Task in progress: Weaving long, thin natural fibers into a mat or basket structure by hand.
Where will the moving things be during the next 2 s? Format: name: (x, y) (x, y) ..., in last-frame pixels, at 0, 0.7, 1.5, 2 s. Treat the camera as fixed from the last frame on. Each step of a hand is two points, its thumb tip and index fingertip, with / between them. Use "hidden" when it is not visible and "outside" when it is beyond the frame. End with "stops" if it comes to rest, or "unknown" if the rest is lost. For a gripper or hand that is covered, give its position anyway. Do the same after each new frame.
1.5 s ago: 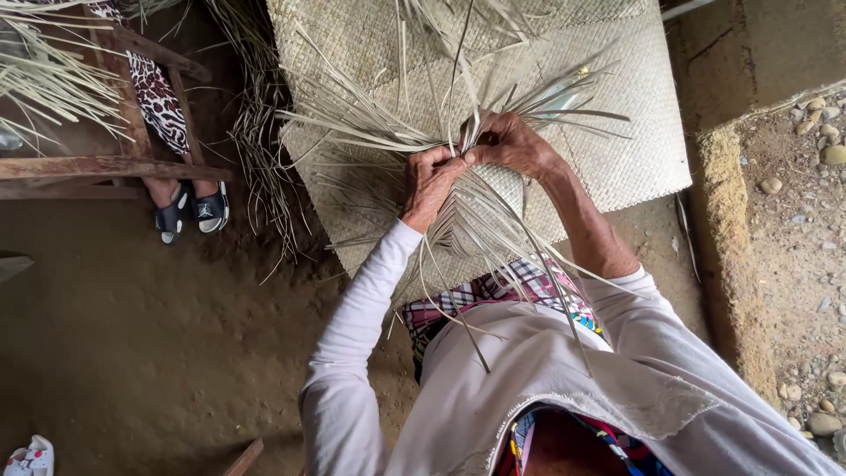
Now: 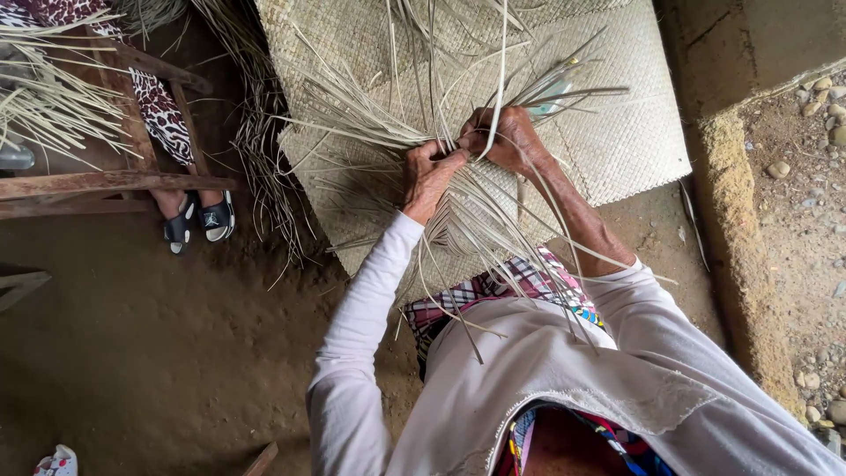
left hand: (465, 154)/(458, 154) (462, 142)/(451, 145) (451, 137)/(439, 159) (434, 150)/(432, 158)
right hand: (466, 135)/(470, 135) (484, 176)/(491, 171) (437, 154)/(443, 157) (491, 155)/(485, 146)

